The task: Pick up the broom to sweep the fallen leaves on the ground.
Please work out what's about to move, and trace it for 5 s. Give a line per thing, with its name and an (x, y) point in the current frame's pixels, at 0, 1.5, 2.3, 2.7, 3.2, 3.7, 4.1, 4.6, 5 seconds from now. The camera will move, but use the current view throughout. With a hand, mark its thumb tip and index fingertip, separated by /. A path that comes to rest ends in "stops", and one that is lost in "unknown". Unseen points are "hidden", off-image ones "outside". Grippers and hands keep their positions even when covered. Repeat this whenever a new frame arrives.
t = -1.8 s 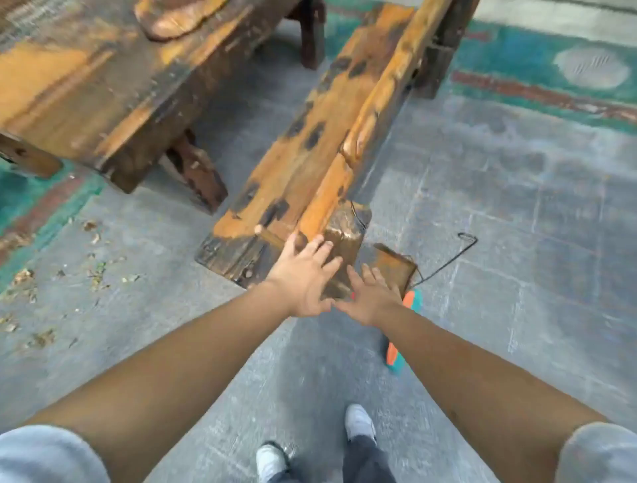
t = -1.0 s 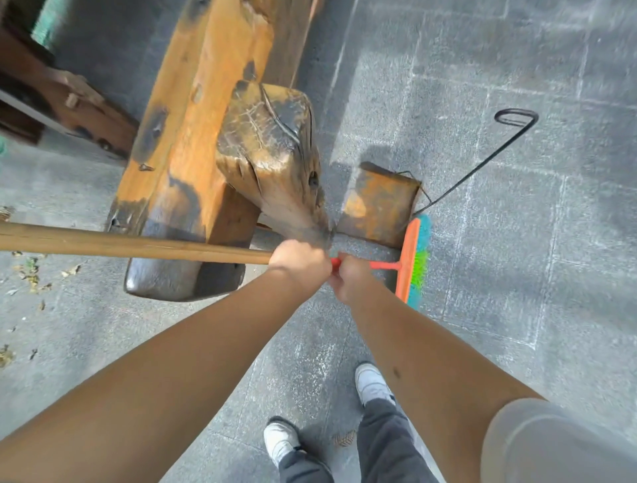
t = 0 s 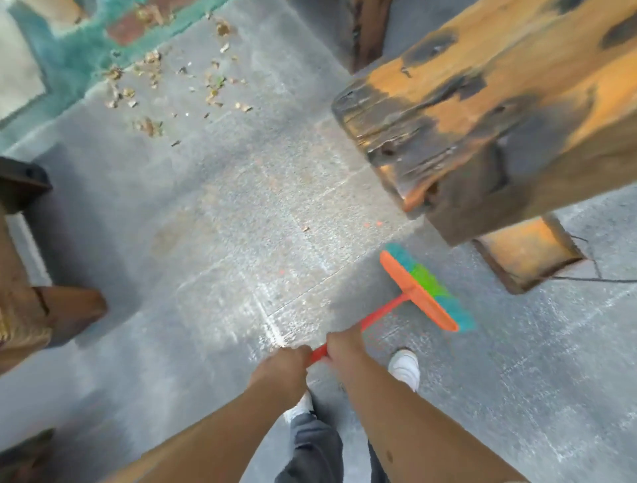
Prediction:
orange broom with blue-green bristles: (378, 315) (324, 270) (315, 260) (245, 193) (199, 123) (225, 113) (189, 96) (164, 111) (153, 120)
dry fallen leaves: (174, 88) (174, 88) (174, 88) (174, 88) (174, 88) (174, 88) (143, 60) (126, 58) (126, 58)
left hand: (297, 366)/(307, 363) (355, 301)/(356, 302) (346, 297)/(346, 295) (274, 221)/(273, 218) (226, 149)/(224, 145) (253, 136)/(252, 132) (218, 112)/(214, 109) (187, 126)/(185, 124) (176, 139)/(175, 134)
right hand: (325, 337)/(337, 329) (364, 327)/(359, 323) (345, 309)/(339, 293) (273, 227)/(272, 224) (225, 148)/(227, 156) (249, 134)/(242, 127) (216, 113)/(214, 114) (178, 126)/(176, 125) (172, 137)/(170, 138)

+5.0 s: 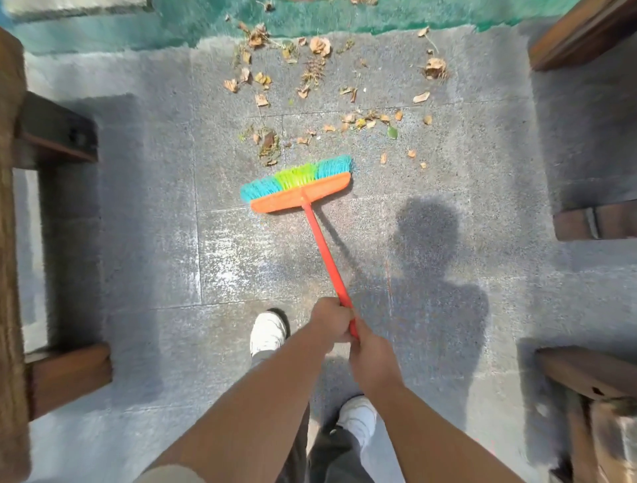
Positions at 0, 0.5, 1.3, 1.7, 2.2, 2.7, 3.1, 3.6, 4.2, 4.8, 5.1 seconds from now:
orange broom with blue-green bristles: (323, 249) (305, 171) (468, 227) (450, 160) (380, 103) (448, 56) (536, 30) (525, 49) (408, 17) (415, 81) (439, 86)
dry fallen leaves: (314, 100) (304, 69) (369, 59) (359, 59) (305, 59) (309, 56) (309, 56) (309, 56) (303, 38) (313, 36) (313, 36)
left hand: (353, 317)/(356, 315) (337, 237)/(338, 238) (522, 302)/(518, 299) (513, 208)/(518, 202) (435, 146)/(442, 142) (499, 100)/(505, 92) (611, 68)/(610, 75) (586, 84)/(585, 88) (465, 57)/(470, 54) (486, 106)/(485, 108) (517, 126)/(517, 123)
right hand: (358, 336)/(347, 315) (340, 253)/(332, 241) (538, 315)/(519, 295) (529, 216)/(509, 209) (456, 139)/(438, 136) (529, 92)/(518, 98) outside/(618, 77) (625, 82)/(597, 90) (497, 43)/(484, 59) (535, 88)/(506, 94) (572, 112)/(534, 108)

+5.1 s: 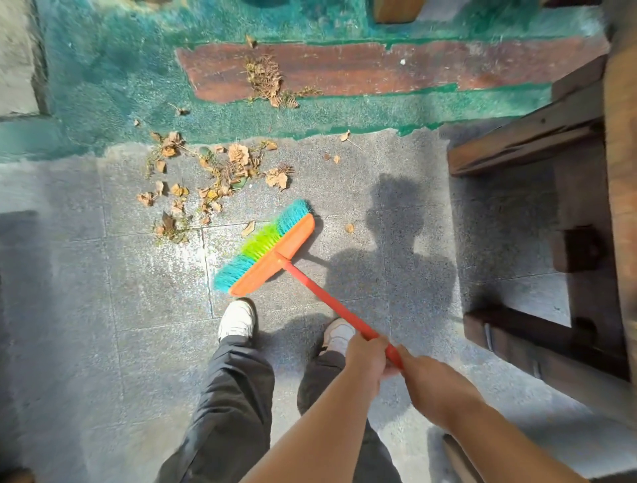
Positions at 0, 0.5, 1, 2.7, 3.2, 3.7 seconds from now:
orange broom with blue-green bristles: (318, 292) (361, 304) (286, 260) (81, 176) (148, 209) (130, 150)
dry fallen leaves: (215, 181) (215, 181) (214, 184) (145, 166) (163, 167) (182, 150)
left hand: (384, 343)/(384, 340) (415, 356)/(413, 356) (340, 306)/(342, 305) (149, 197)/(151, 196) (220, 248)/(217, 243) (192, 195)/(196, 195)
right hand: (414, 370)/(393, 342) (438, 384)/(423, 355) (362, 334)/(350, 312) (165, 211)/(160, 207) (222, 258)/(214, 244) (199, 205)/(203, 211)

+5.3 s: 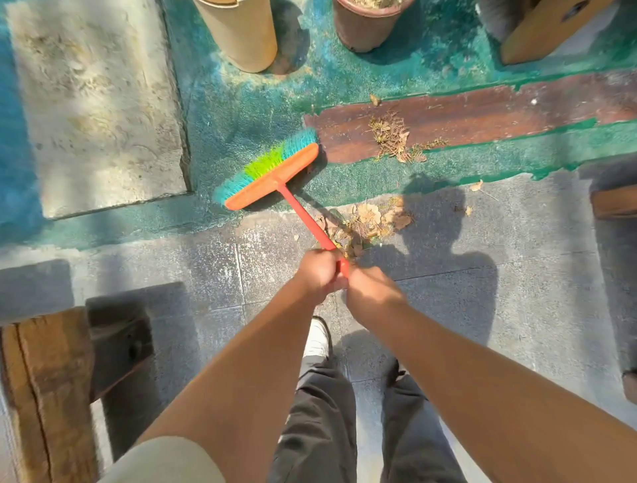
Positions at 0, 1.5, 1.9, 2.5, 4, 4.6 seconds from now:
orange broom with blue-green bristles: (303, 213) (386, 160) (367, 272) (452, 183) (503, 251) (452, 229)
dry fallen leaves: (364, 223) (364, 223) (371, 239) stops
left hand: (341, 261)/(344, 263) (406, 208)/(406, 216) (402, 340)/(398, 346) (464, 236)/(456, 246) (502, 313)/(487, 317) (457, 281)/(450, 288)
right hand: (352, 274)/(346, 288) (418, 225)/(411, 229) (413, 380)/(402, 362) (472, 264)/(462, 264) (509, 342)/(493, 338) (474, 308)/(463, 313)

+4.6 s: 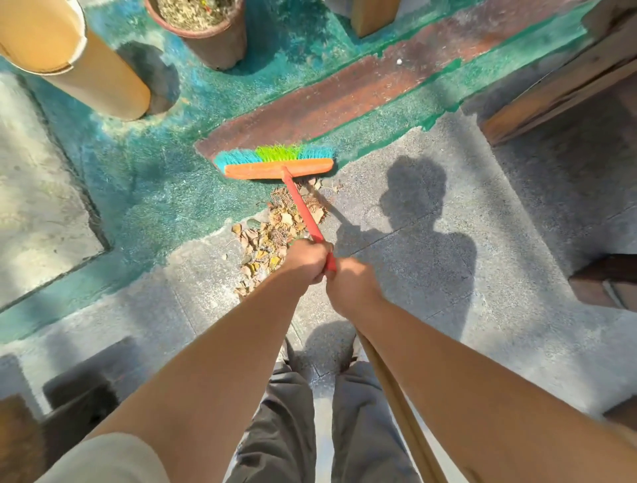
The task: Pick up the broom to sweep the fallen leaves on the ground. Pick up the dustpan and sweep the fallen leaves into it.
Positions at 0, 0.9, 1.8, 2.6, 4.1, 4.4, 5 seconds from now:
orange broom with blue-green bristles: (301, 205) (465, 297) outside outside outside outside outside
left hand: (329, 249)/(327, 258) (453, 373)/(454, 391) outside outside outside outside outside
right hand: (336, 269)/(332, 277) (471, 445)/(444, 429) outside outside outside outside outside

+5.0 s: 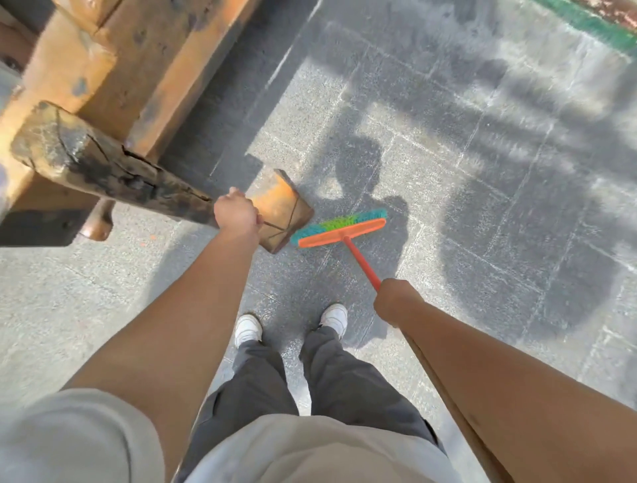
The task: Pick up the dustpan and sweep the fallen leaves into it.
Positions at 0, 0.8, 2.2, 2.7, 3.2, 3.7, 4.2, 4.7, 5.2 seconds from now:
orange broom with blue-green bristles: (361, 261) (276, 334) outside outside outside outside outside outside outside
rusty metal dustpan with wire handle: (280, 209) (214, 300) outside outside outside outside outside outside outside
left hand: (243, 196)/(245, 201) (86, 380)/(107, 383) outside outside outside outside outside outside outside
right hand: (387, 298)/(388, 293) (312, 365)/(307, 341) outside outside outside outside outside outside outside

